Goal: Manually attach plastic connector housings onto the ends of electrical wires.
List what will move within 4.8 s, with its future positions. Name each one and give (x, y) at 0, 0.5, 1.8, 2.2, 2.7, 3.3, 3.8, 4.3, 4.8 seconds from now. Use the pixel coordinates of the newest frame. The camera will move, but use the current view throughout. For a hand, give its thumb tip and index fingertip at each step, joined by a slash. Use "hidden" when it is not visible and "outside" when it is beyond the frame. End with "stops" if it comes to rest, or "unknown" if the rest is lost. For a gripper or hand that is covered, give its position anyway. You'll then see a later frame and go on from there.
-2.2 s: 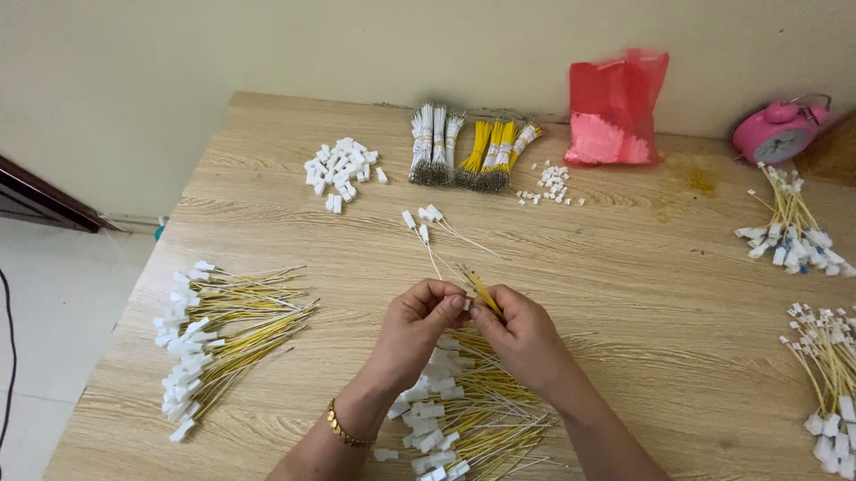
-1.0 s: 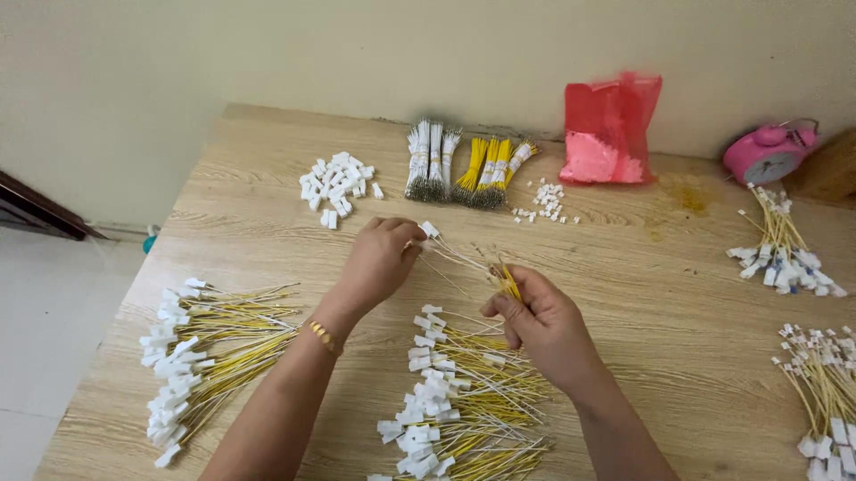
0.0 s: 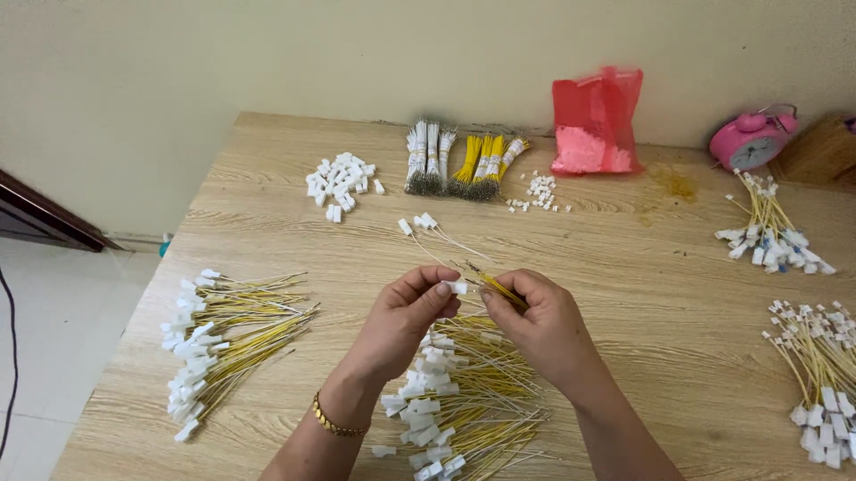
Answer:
small bunch of yellow wires: (498, 287) (495, 291) (494, 265) (481, 274) (486, 285) (500, 293) (493, 299) (486, 292) (478, 292)
white connector with wire: (405, 227) (405, 227) (407, 229) (444, 272) (474, 295) (456, 295) stops
left hand: (444, 287)/(455, 277) (443, 289)/(454, 281) (406, 235)/(407, 230) (440, 276)/(447, 272) (462, 297)/(467, 294) (441, 283)/(452, 291) stops
right hand: (487, 297)/(490, 299) (483, 302)/(481, 295) (490, 278)/(487, 273) (480, 288)/(479, 294) (483, 297)/(487, 305) (486, 304)/(487, 300) (481, 311)/(485, 305) (479, 305)/(488, 305) (476, 299)/(482, 302)

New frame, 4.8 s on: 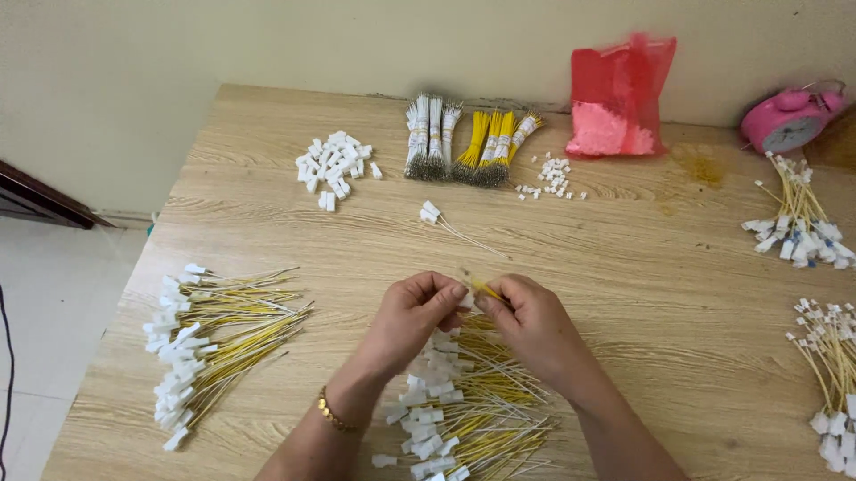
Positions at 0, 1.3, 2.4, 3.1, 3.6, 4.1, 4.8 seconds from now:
small bunch of yellow wires: (486, 290) (513, 290) (513, 294) (494, 281) (503, 258) (519, 270) (525, 290)
white connector with wire: (427, 216) (480, 288) (475, 302) (460, 300) hidden hidden hidden
white connector with wire: (432, 208) (432, 208) (432, 208) (432, 208) (437, 212) (482, 277) (478, 296)
left hand: (452, 284)/(458, 292) (470, 295)/(475, 286) (459, 298)/(472, 293) (459, 298)/(466, 296) (437, 220)/(438, 207) (469, 278)/(474, 274) (464, 285)/(475, 291)
right hand: (484, 298)/(490, 300) (496, 303)/(504, 299) (503, 312)/(506, 304) (491, 300)/(493, 299) (507, 273)/(505, 272) (499, 284)/(499, 284) (505, 305)/(504, 299)

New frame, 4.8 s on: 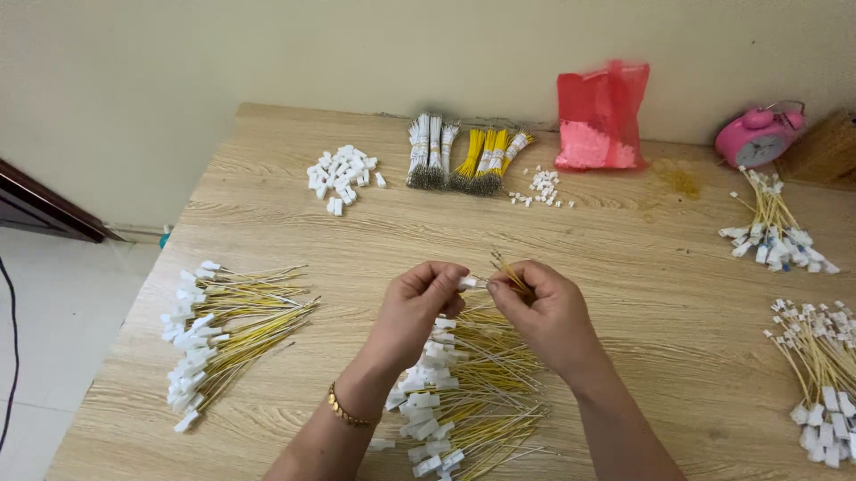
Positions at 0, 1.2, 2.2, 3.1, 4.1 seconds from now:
small bunch of yellow wires: (512, 277) (488, 285) (674, 219) (694, 168) (340, 97)
white connector with wire: (469, 282) (470, 288) (450, 296) (430, 289) (425, 276)
left hand: (456, 272)/(467, 280) (445, 278)/(456, 288) (447, 311)/(448, 292) (431, 303)/(428, 289) (446, 298)/(442, 284)
right hand: (494, 290)/(493, 285) (481, 292)/(489, 294) (660, 236)/(660, 238) (687, 164)/(682, 170) (345, 104)/(350, 103)

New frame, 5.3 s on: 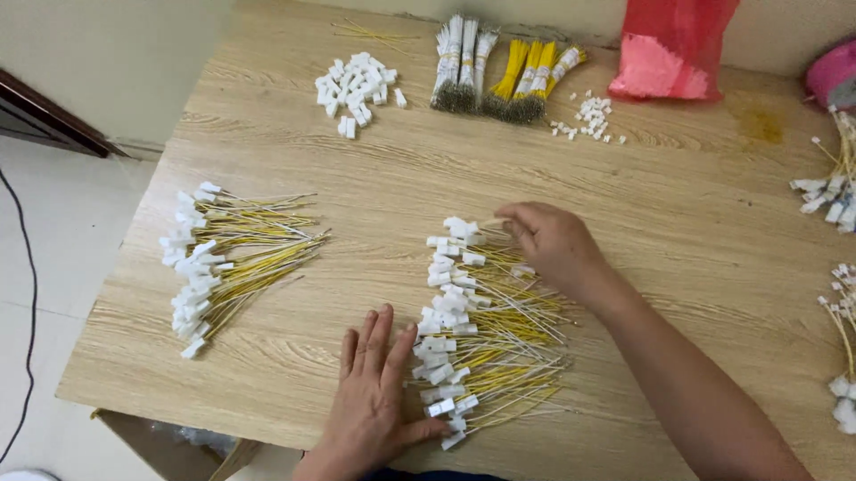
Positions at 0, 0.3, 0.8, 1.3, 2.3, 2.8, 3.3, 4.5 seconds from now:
pile of yellow and white wires with connectors: (484, 327) (482, 330) (491, 336) (491, 336) (492, 315) (492, 256) (481, 259) (485, 258)
left hand: (449, 429)/(409, 327) (462, 420)/(412, 316) (461, 407)/(399, 310) (457, 393)/(404, 302) (491, 408)/(482, 335) (498, 326)/(484, 258) (460, 342)/(432, 261) (480, 372)/(468, 293)
right hand: (503, 232)/(499, 220) (500, 263)/(497, 225) (535, 279)/(542, 270) (547, 269)/(558, 270) (494, 273)/(499, 238) (478, 235)/(485, 200) (518, 249)/(522, 214) (524, 280)/(537, 239)

